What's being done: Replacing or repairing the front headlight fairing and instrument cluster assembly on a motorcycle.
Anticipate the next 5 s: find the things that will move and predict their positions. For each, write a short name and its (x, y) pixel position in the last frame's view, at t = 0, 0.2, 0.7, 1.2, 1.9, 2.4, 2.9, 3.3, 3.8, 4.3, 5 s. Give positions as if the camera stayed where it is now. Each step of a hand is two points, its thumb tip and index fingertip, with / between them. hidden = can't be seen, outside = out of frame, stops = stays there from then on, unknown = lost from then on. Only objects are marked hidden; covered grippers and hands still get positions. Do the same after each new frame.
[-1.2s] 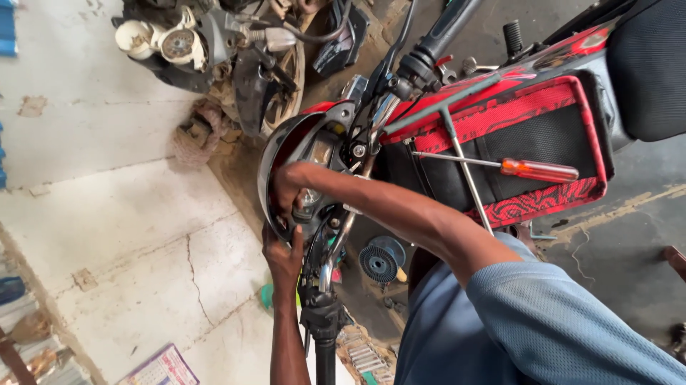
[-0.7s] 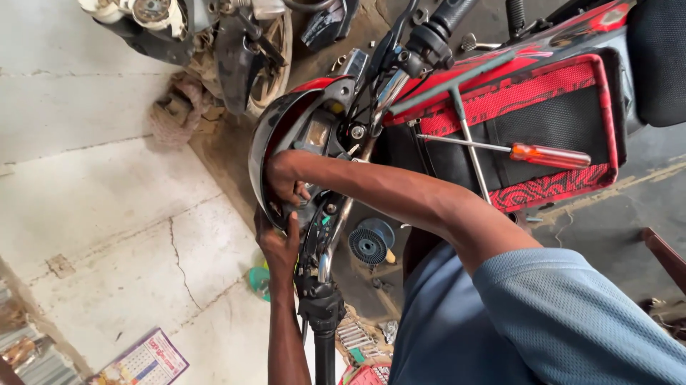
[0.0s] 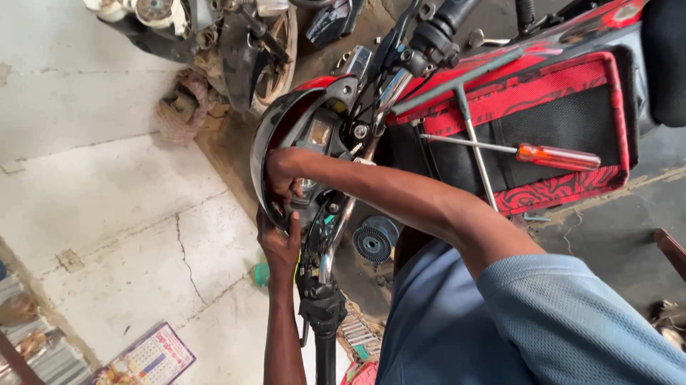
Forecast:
black and red headlight fairing with visor: (265, 148) (264, 144) (260, 133) (259, 130) (245, 137) (250, 149) (254, 170) (254, 174) (251, 169) (252, 175) (244, 172)
left hand: (296, 213)/(278, 201) (296, 213)/(273, 198) (291, 208)/(265, 192) (289, 206)/(260, 189) (274, 217)/(256, 202) (280, 220)/(267, 210) (288, 232)/(264, 216) (288, 236)/(265, 219) (289, 236)/(254, 218) (291, 236)/(244, 224) (282, 234)/(253, 219)
right hand: (287, 206)/(291, 199) (290, 208)/(299, 203) (297, 204)/(301, 205) (298, 203)/(296, 196) (270, 214)/(274, 212) (275, 214)/(281, 217) (286, 215)/(282, 213) (281, 215)/(286, 210) (281, 216)/(281, 211) (294, 211)/(303, 211) (265, 223)/(258, 215)

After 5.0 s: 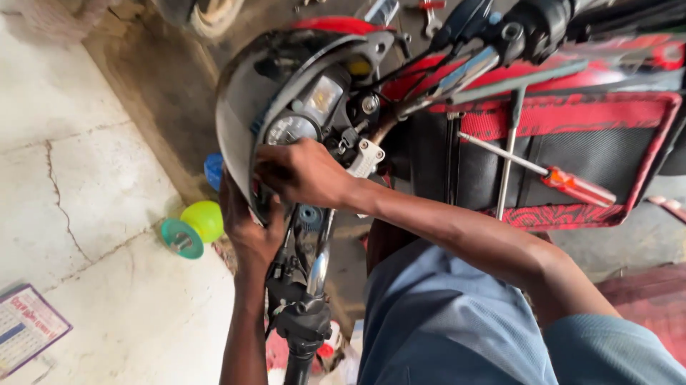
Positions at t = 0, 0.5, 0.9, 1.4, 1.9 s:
black and red headlight fairing with visor: (247, 105) (249, 101) (251, 102) (242, 112) (243, 126)
left hand: (277, 196)/(242, 170) (285, 193)/(241, 163) (282, 194)/(240, 165) (277, 192)/(240, 163) (270, 237)/(206, 204)
right hand: (265, 179)/(257, 167) (264, 182)/(270, 177) (258, 178)/(262, 167) (273, 175)/(279, 172) (298, 158)/(283, 142)

